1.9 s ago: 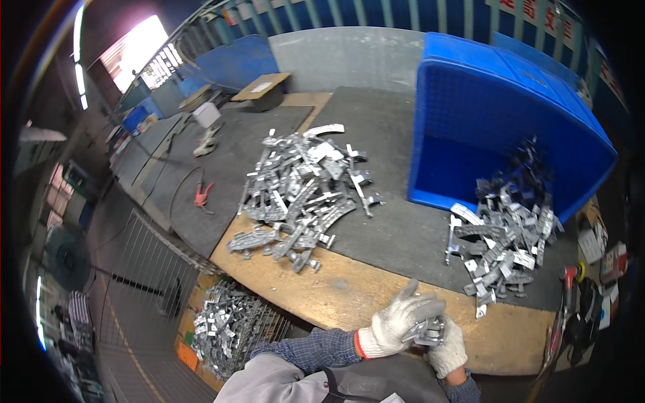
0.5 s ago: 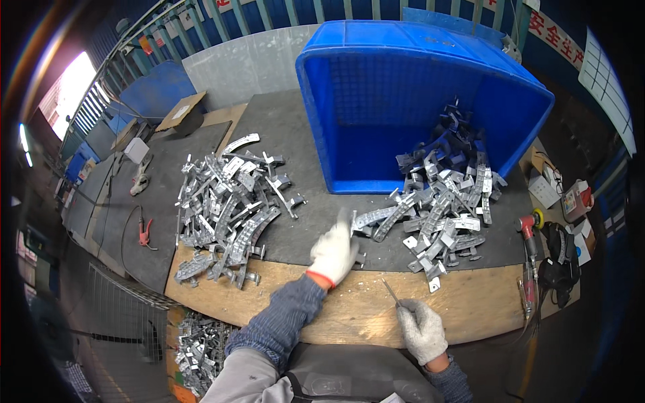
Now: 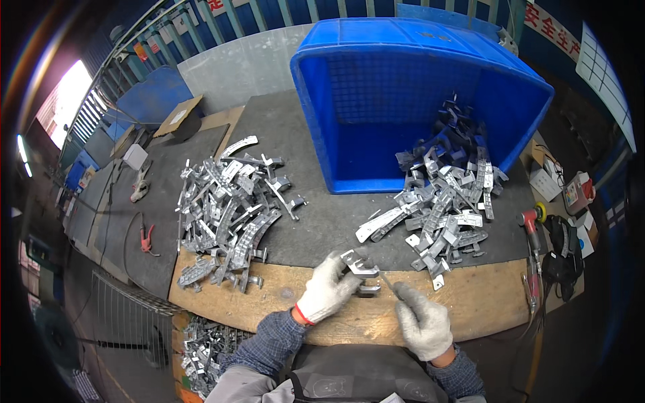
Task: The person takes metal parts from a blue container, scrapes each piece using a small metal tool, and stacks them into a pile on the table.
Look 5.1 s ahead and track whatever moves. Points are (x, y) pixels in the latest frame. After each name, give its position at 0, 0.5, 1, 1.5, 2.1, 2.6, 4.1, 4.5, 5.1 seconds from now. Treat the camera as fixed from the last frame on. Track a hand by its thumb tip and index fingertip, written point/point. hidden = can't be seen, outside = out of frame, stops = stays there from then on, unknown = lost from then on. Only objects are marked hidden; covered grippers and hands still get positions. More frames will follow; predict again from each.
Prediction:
thin metal scraping tool: (388, 282) (388, 287) (387, 291) (387, 296) (377, 305) (370, 312) (401, 288) (427, 283) (371, 281)
curved metal bracket: (361, 271) (372, 284) (383, 292) (331, 263) (362, 307) (339, 285) (278, 262) stops
curved metal bracket: (379, 224) (379, 224) (379, 224) (379, 224) (379, 224) (379, 224) (370, 251) (389, 243) (353, 277)
curved metal bracket: (391, 225) (391, 225) (391, 225) (391, 225) (391, 225) (391, 225) (380, 258) (408, 277) (408, 277)
left hand: (358, 275)/(361, 252) (366, 288)/(372, 262) (371, 295)/(379, 268) (335, 260)/(335, 248) (363, 311)/(358, 282) (319, 288)/(319, 265) (358, 269)/(360, 244) (384, 256)/(380, 230) (353, 279)/(354, 261)
right hand: (400, 305)/(402, 286) (387, 309)/(384, 286) (388, 314)/(387, 297) (400, 318)/(398, 301) (388, 317)/(388, 304) (384, 325)/(386, 320) (410, 307)/(411, 298) (426, 304)/(423, 298) (386, 301)/(380, 280)

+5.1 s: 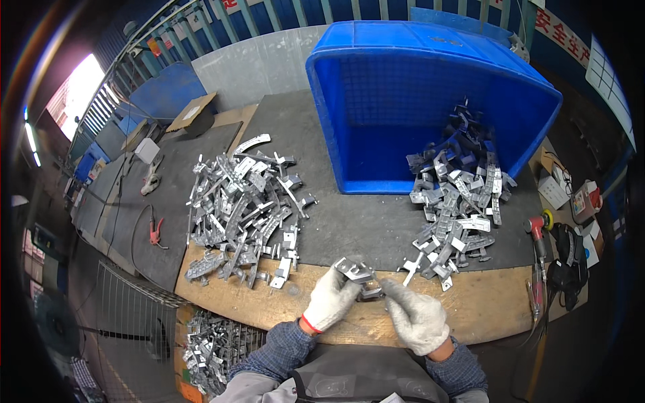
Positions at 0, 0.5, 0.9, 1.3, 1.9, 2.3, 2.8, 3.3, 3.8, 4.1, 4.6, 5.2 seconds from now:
thin metal scraping tool: (377, 281) (372, 293) (368, 303) (378, 289) (399, 291) (411, 292) (421, 278) (413, 277) (402, 276) (385, 286) (387, 293) (389, 301)
curved metal bracket: (359, 277) (373, 287) (358, 271) (332, 259) (401, 303) (267, 226) stops
curved metal bracket: (412, 270) (412, 270) (412, 270) (412, 270) (412, 270) (412, 270) (411, 279) (386, 292) (385, 300) (378, 297) (376, 292) (362, 308)
left hand: (359, 279)/(361, 261) (366, 290)/(375, 265) (359, 275)/(359, 252) (336, 259)/(330, 238) (377, 308)/(385, 280) (274, 239)/(257, 218) (407, 287)/(404, 263) (390, 307)/(393, 276) (385, 299)/(389, 272) (379, 290)/(384, 273) (374, 289)/(375, 266) (367, 299)/(372, 292)
right hand: (391, 302)/(386, 280) (387, 310)/(383, 289) (387, 320)/(382, 302) (393, 311)/(393, 296) (388, 315)/(382, 310) (414, 303)/(410, 299) (422, 289)/(414, 284) (427, 279)/(421, 272) (411, 299)/(403, 290) (401, 313)/(400, 295) (398, 315)/(398, 295) (400, 312)/(402, 301)

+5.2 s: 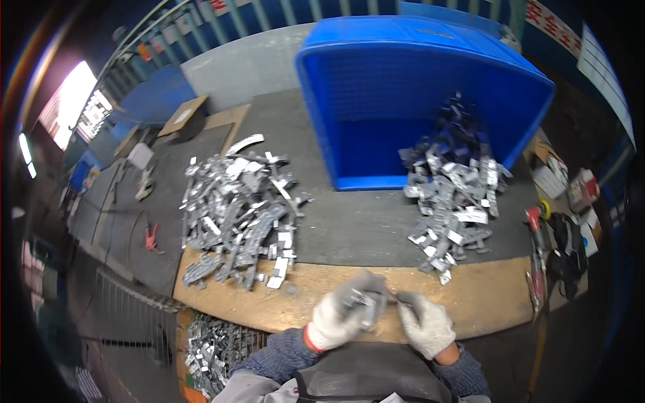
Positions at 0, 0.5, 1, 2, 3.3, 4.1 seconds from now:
thin metal scraping tool: (391, 296) (385, 298) (379, 299) (396, 299) (401, 272) (401, 270)
curved metal bracket: (364, 304) (383, 330) (333, 290) (265, 225) stops
curved metal bracket: hidden hidden hidden (421, 230) (386, 263) (365, 255)
left hand: (369, 295)/(374, 287) (392, 313)/(397, 288) (264, 225)/(240, 205) (432, 233)/(415, 223) (391, 267)/(395, 246) (372, 255)/(370, 234)
right hand: (402, 307)/(404, 296) (394, 309)/(387, 308) (393, 316)/(392, 307) (406, 317)/(406, 308) (416, 302)/(417, 278) (416, 301)/(413, 279)

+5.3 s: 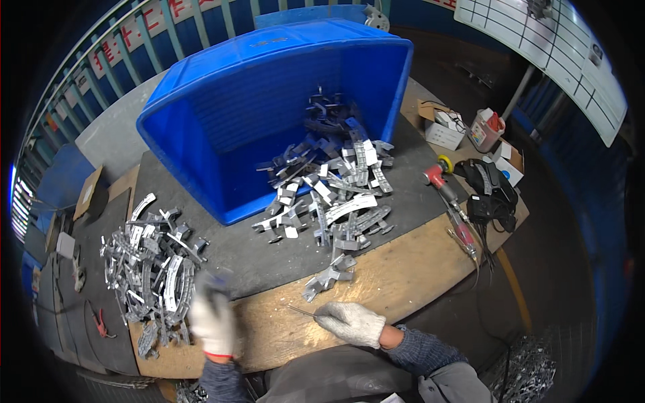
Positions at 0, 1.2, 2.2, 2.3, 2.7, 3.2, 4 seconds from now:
thin metal scraping tool: (302, 311) (329, 324) (336, 256) (332, 257) hidden hidden hidden
curved metal bracket: (324, 281) (335, 279) (326, 285) (325, 284) (311, 302) (286, 296) (294, 307)
curved metal bracket: (337, 272) (337, 272) (338, 294) (338, 292) (333, 295) (337, 299) (367, 274)
left hand: (215, 293)/(204, 273) (326, 295)/(336, 277) (314, 329)/(321, 312) (325, 329)/(325, 305) (317, 318)/(298, 288) (287, 301)/(268, 279) (294, 308)/(290, 289)
right hand: (317, 321)/(319, 315) (344, 334)/(345, 328) (341, 279)/(334, 276) (340, 280)/(336, 276) (322, 315)/(318, 306) (342, 298)/(339, 288) (318, 317)/(304, 301)

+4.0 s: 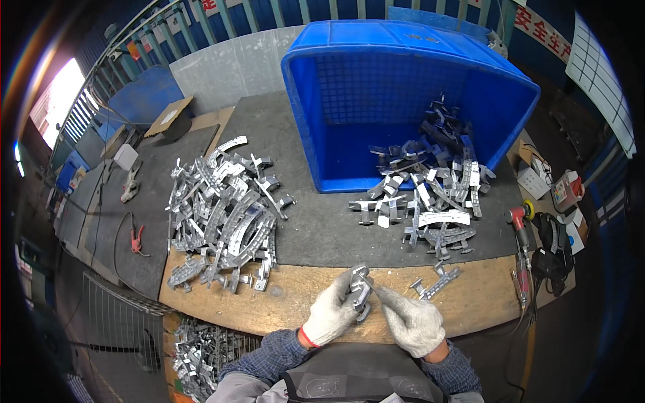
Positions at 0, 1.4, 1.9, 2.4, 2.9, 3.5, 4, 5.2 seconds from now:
thin metal scraping tool: hidden hidden (386, 293) (463, 277) (432, 281) (389, 279) (380, 283) (376, 296)
curved metal bracket: (436, 284) (436, 284) (436, 284) (447, 297) (393, 274) (382, 277) (336, 249) hidden
left hand: (362, 293)/(363, 274) (351, 292)/(355, 271) (253, 218)/(233, 192) (439, 293)/(451, 264) (390, 272)/(390, 239) (374, 286)/(386, 263) (336, 248)/(333, 230) (252, 215)/(235, 188)
right hand: (385, 309)/(380, 289) (376, 314)/(378, 311) (397, 309)/(398, 305) (460, 295)/(454, 294) (439, 298)/(441, 284) (404, 306)/(403, 284) (396, 309)/(395, 292) (386, 309)/(387, 307)

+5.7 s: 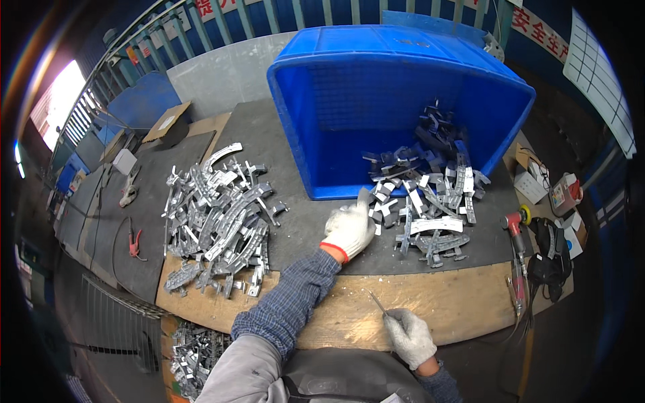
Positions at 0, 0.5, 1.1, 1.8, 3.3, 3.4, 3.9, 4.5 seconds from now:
thin metal scraping tool: (379, 304) (385, 298) (416, 280) (440, 275) hidden hidden hidden (363, 297)
curved metal bracket: (371, 212) (373, 214) (388, 241) (394, 270) (361, 289) (361, 291) (348, 280) (324, 277)
curved metal bracket: hidden hidden (403, 252) (415, 283) stops
curved metal bracket: hidden hidden (397, 234) (410, 263) (410, 257) stops
curved metal bracket: hidden hidden (389, 218) (375, 215) stops
left hand: (367, 225)/(361, 195) (381, 224)/(365, 215) (387, 262)/(370, 228) (391, 274)/(380, 277) (362, 295)/(369, 273) (361, 297)/(369, 273) (350, 285)/(354, 263) (332, 274)/(325, 251)
right hand: (387, 320)/(388, 316) (393, 315)/(394, 310) (418, 302)/(417, 298) (439, 286)/(435, 283) (380, 318)/(376, 296) (380, 318)/(375, 297) (376, 316)/(377, 293) (377, 318)/(377, 306)

